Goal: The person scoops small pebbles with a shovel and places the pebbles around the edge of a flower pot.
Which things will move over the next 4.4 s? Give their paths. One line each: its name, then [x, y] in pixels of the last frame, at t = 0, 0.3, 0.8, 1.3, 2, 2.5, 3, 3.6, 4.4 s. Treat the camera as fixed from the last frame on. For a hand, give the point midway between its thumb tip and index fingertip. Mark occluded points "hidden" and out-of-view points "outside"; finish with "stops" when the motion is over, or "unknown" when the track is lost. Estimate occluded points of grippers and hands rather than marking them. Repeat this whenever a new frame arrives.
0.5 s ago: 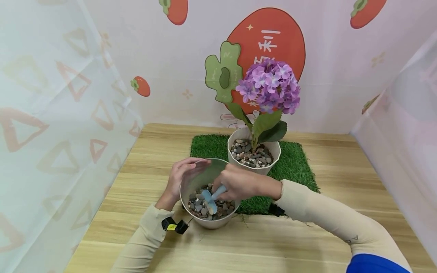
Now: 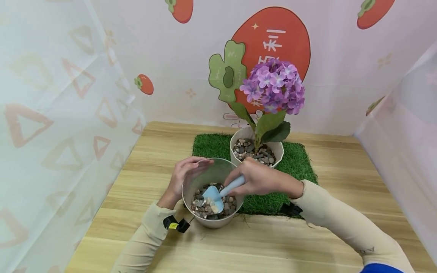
light blue garden shovel: [223, 193] [226, 189] [234, 182] [247, 177] [274, 152] [278, 146] [270, 152] [271, 152] [277, 152]
right hand: [224, 192] [232, 186] [242, 180] [256, 175] [286, 152] [287, 146] [276, 152] [277, 152] [283, 152]

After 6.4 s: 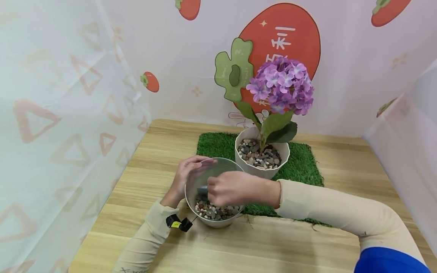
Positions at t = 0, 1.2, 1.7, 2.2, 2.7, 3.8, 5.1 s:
light blue garden shovel: [204, 191] [223, 200] [226, 193] [237, 182] [252, 171] [291, 153] [286, 147]
right hand: [215, 194] [223, 199] [230, 190] [244, 178] [262, 169] [302, 152] [292, 146]

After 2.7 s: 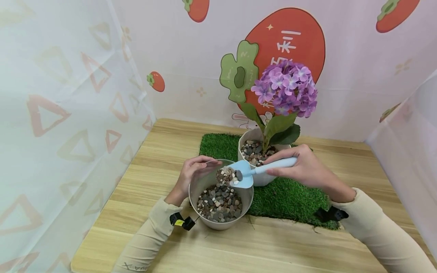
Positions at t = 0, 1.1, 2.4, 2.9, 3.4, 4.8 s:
light blue garden shovel: [255, 171] [294, 155] [289, 149] [288, 148] [288, 147] [301, 143]
right hand: [265, 169] [304, 153] [294, 148] [293, 146] [292, 146] [306, 147]

